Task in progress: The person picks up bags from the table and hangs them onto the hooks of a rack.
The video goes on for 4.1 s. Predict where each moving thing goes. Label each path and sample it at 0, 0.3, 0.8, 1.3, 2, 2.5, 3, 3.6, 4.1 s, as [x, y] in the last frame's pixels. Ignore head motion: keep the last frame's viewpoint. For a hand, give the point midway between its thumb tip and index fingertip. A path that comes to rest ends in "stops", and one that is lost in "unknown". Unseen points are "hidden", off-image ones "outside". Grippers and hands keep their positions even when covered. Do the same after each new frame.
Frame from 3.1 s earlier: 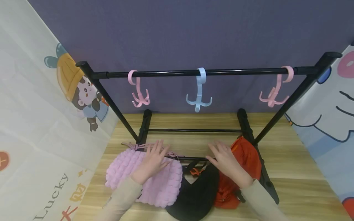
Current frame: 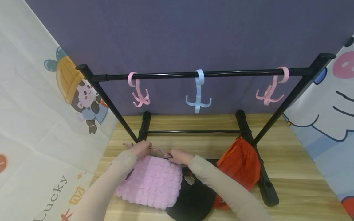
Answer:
pink quilted handbag: [148, 180] [148, 180] [147, 181] [146, 180] [145, 178] [147, 173] [150, 159] [151, 148] [152, 140]
left hand: [151, 151] [151, 150] [151, 147] [150, 141] [142, 137] [135, 136] [130, 128] [127, 111] [126, 101]
right hand: [170, 161] [168, 160] [163, 155] [162, 150] [158, 143] [156, 140] [154, 130] [154, 109] [154, 97]

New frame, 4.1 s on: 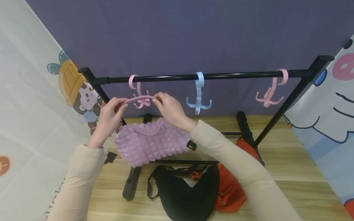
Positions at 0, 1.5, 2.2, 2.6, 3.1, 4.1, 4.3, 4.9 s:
pink quilted handbag: [152, 142] [149, 142] [151, 143] [153, 143] [156, 141] [158, 138] stops
left hand: [127, 103] [130, 106] [132, 108] [132, 109] [132, 111] [155, 133] [165, 140] [179, 159]
right hand: [154, 99] [154, 102] [153, 106] [154, 107] [157, 106] [171, 134] [176, 140] [187, 154]

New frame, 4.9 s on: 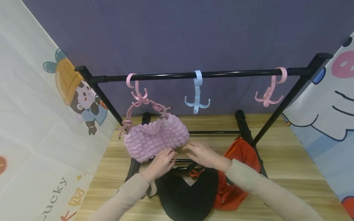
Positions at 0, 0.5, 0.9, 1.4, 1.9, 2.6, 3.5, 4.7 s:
left hand: [178, 158] [180, 165] [180, 168] [180, 171] [178, 172] [174, 175] [174, 166] [178, 156]
right hand: [186, 153] [193, 162] [194, 166] [192, 170] [193, 173] [196, 177] [193, 171] [185, 159]

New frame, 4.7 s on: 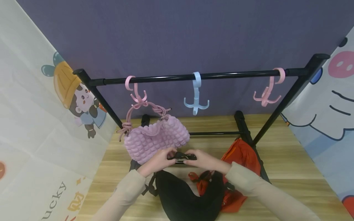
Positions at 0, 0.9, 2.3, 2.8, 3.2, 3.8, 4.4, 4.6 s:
black crescent bag: [191, 203] [191, 200] [190, 177] [191, 155] [192, 151] [193, 143] stops
left hand: [178, 158] [181, 149] [177, 137] [180, 126] [183, 117] [187, 110] stops
right hand: [185, 160] [192, 149] [208, 134] [211, 120] [214, 108] [216, 95] stops

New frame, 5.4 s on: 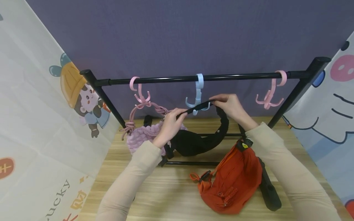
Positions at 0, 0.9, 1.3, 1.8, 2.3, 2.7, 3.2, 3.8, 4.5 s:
left hand: [189, 112] [186, 112] [187, 113] [189, 115] [187, 117] [186, 119] [185, 122] [200, 140] [212, 156]
right hand: [214, 100] [211, 107] [208, 111] [207, 113] [210, 112] [214, 112] [221, 114] [229, 126] [233, 139]

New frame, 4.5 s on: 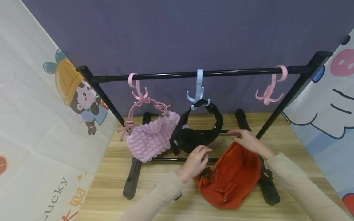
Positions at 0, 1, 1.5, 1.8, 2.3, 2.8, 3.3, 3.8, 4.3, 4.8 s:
orange-red bag: [231, 176] [231, 176] [231, 176] [232, 170] [232, 171] [233, 171] [234, 172] [235, 170] [234, 168] [233, 165]
left hand: [212, 154] [217, 160] [218, 162] [218, 164] [215, 168] [214, 166] [214, 164] [215, 160] [218, 157] [219, 154]
right hand: [233, 135] [232, 141] [232, 142] [231, 143] [231, 146] [231, 146] [230, 145] [233, 139] [236, 140] [241, 141]

